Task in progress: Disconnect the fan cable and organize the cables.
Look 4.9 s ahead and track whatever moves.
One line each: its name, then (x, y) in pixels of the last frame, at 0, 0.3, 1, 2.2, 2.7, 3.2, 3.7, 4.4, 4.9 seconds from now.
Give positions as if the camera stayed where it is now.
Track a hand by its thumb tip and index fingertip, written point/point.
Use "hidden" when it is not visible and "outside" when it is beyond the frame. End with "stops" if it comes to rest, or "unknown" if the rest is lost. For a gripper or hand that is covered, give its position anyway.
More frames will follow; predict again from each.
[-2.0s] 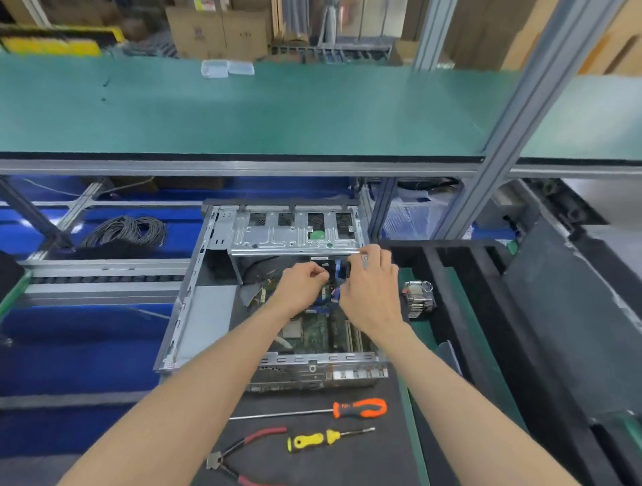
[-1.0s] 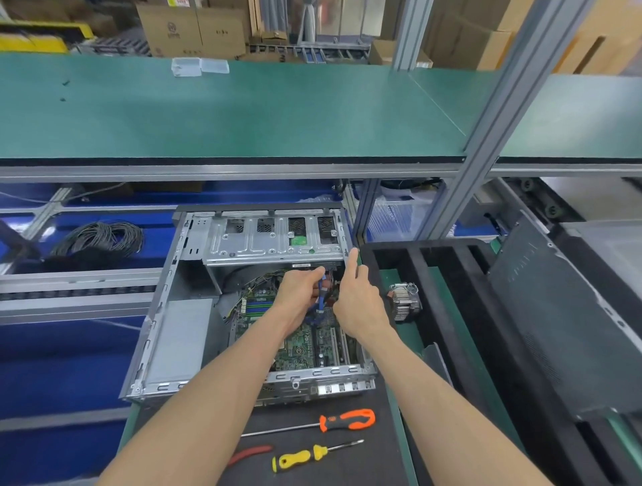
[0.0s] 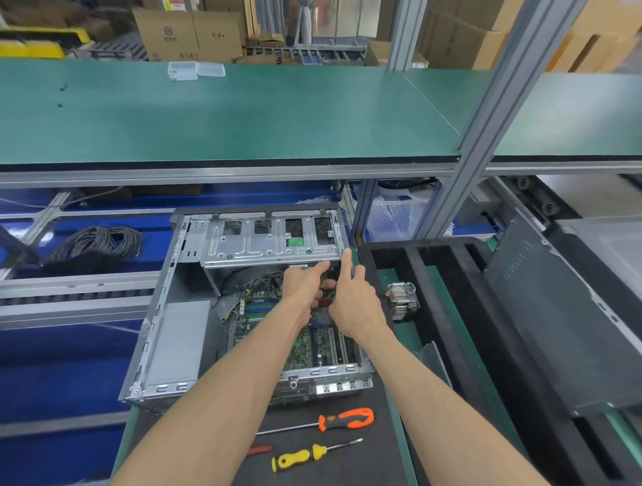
blue and black SATA cable bunch: (325, 295) (327, 291) (280, 294) (294, 328) (291, 330) (293, 334) (293, 332) (293, 324) (342, 279)
left hand: (327, 262)/(325, 274) (331, 271)/(331, 276) (254, 229)/(267, 247) (264, 291)/(266, 290) (273, 286)/(269, 287) (262, 289)/(263, 293) (272, 284)/(270, 289) (274, 289)/(269, 295) (327, 253)/(332, 264)
right hand: (338, 300)/(350, 246) (335, 302)/(348, 247) (293, 323)/(280, 271) (300, 299)/(308, 315) (299, 298)/(308, 312) (302, 299)/(309, 314) (300, 298)/(313, 315) (300, 295)/(321, 308) (378, 245)/(390, 275)

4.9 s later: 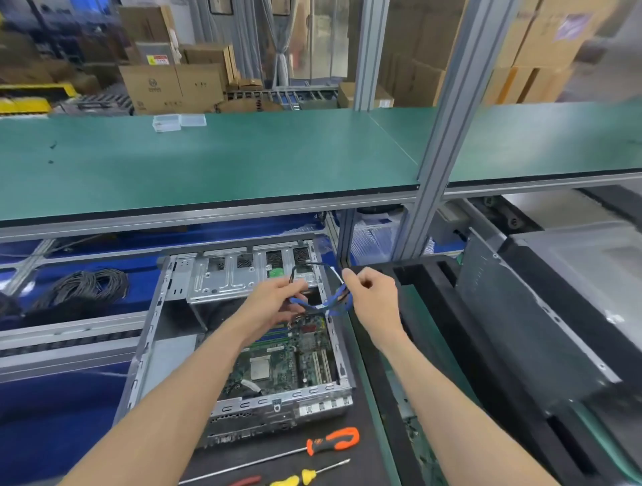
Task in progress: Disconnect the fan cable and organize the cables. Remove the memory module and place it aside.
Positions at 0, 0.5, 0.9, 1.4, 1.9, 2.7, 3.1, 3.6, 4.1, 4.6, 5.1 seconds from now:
blue and black SATA cable bunch: (321, 304) (389, 300) (408, 339) stops
left hand: (303, 281)/(308, 290) (365, 297)/(362, 265) (341, 275)/(349, 252) (238, 294)/(249, 297) (241, 367)/(257, 374) (258, 388)/(255, 349) (260, 383)/(258, 352) (259, 382)/(258, 349) (259, 384)/(257, 350) (267, 356)/(248, 340) (264, 358)/(245, 332)
right hand: (346, 270)/(359, 297) (410, 281)/(420, 296) (396, 295)/(399, 278) (295, 304)/(290, 306) (290, 368)/(274, 375) (270, 378)/(281, 361) (268, 380)/(276, 357) (261, 381)/(276, 359) (268, 337)/(279, 340) (274, 336)/(279, 334) (288, 334)/(286, 332)

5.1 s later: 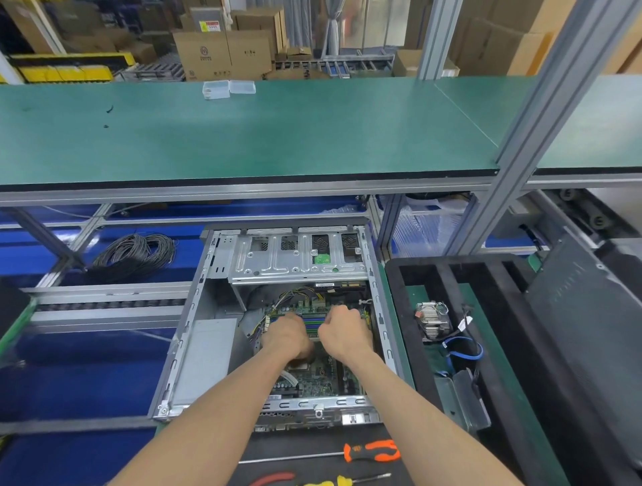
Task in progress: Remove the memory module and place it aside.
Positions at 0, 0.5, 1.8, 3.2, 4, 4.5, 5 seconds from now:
square CPU chip: hidden hidden (345, 291) (404, 339) stops
left hand: (303, 349)/(284, 318) (308, 348)/(282, 317) (328, 286)/(329, 288) (307, 317)/(312, 318) (259, 307)/(271, 308) (264, 311)/(254, 318) (267, 312)/(258, 311)
right hand: (331, 328)/(329, 325) (328, 331)/(329, 330) (340, 305)/(340, 278) (410, 354)/(404, 329) (320, 307)/(317, 313) (340, 310)/(343, 314) (333, 307)/(340, 317)

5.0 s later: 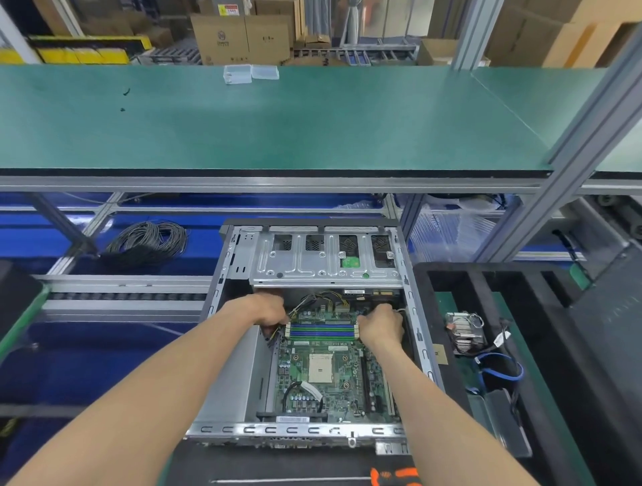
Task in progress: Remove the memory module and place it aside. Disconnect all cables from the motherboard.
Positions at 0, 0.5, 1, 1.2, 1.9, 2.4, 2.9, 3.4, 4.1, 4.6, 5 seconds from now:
green memory module: (322, 324) (322, 324) (319, 322) (318, 322) (323, 320) (351, 306) (465, 343) (459, 417) (455, 402) stops
multicolored main power cable bundle: (320, 302) (320, 302) (320, 302) (320, 302) (320, 302) (320, 302) (320, 302) (320, 302) (320, 302) (320, 302) (333, 304)
left hand: (287, 316)/(278, 314) (283, 318)/(273, 328) (281, 320)/(274, 328) (282, 320)/(272, 328) (286, 319)/(294, 317) (336, 279)/(329, 289) (358, 310)/(357, 319) (350, 333)/(349, 342) (325, 311)/(327, 314) (314, 311)/(323, 291) (319, 307)/(321, 305)
right hand: (359, 314)/(366, 325) (362, 315)/(368, 327) (346, 324)/(341, 315) (344, 319)/(342, 316) (351, 321)/(350, 313) (359, 313)/(363, 322) (474, 349)/(478, 361) (470, 423)/(480, 431) (428, 285)/(434, 295) (350, 344)/(354, 323) (360, 351)/(355, 311)

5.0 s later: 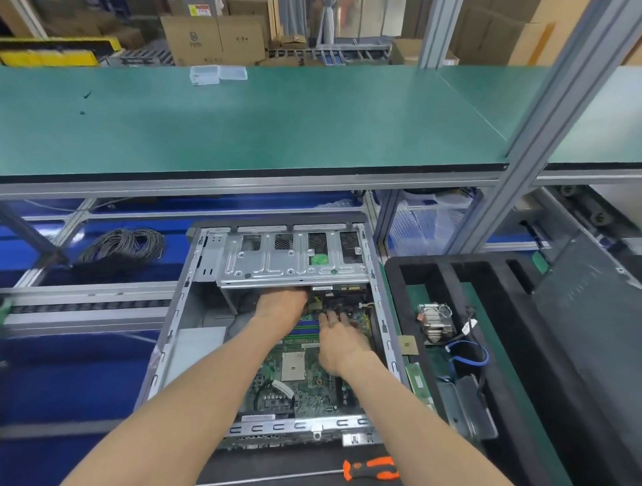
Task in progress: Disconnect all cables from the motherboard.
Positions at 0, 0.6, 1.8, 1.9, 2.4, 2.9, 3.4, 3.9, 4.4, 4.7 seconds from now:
multicolored main power cable bundle: (306, 302) (308, 303) (310, 302) (310, 302) (290, 301) (260, 302) (252, 311) (244, 315) hidden hidden
left hand: (291, 305)/(294, 303) (288, 307)/(291, 310) (308, 305)/(313, 309) (305, 308)/(315, 306) (291, 296)/(282, 303) (253, 313)/(261, 301) (258, 301)/(257, 298) (236, 322)/(241, 315) (287, 346)/(293, 355) (295, 377)/(301, 385)
right hand: (332, 347)/(327, 308) (328, 352)/(326, 309) (324, 357)/(326, 308) (323, 359)/(326, 308) (322, 358)/(325, 308) (326, 347)/(329, 317) (308, 317)/(298, 310) (325, 340)/(320, 325) (334, 358)/(326, 357) (339, 379)/(337, 386)

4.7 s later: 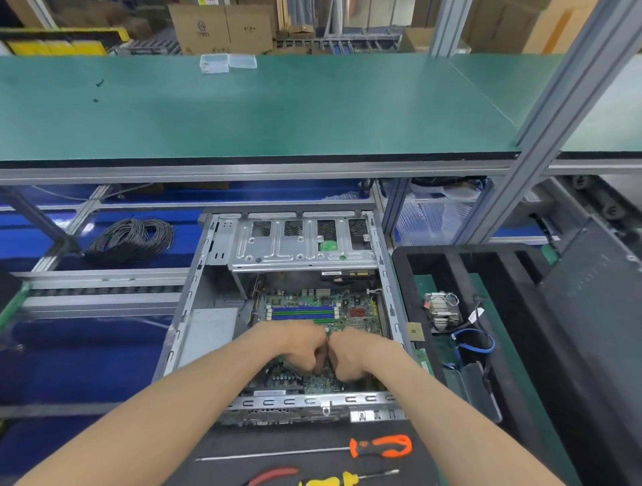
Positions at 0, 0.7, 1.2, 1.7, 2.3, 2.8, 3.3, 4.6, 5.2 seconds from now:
black power cable with white label: (299, 370) (296, 375) (298, 376) (298, 376) (299, 376) (299, 376) (298, 374) (265, 347) (260, 346)
left hand: (303, 359)/(310, 366) (302, 362)/(305, 360) (299, 360)/(303, 361) (301, 359)/(310, 360) (300, 357)/(309, 357) (301, 356)/(307, 358) (308, 361)/(309, 363) (285, 326)/(281, 333) (273, 312)/(288, 306)
right hand: (346, 362)/(345, 368) (331, 370)/(327, 370) (328, 368)/(329, 373) (331, 365)/(330, 367) (326, 366)/(328, 371) (324, 367)/(325, 374) (325, 363)/(323, 369) (320, 359)/(318, 375) (330, 355)/(328, 366)

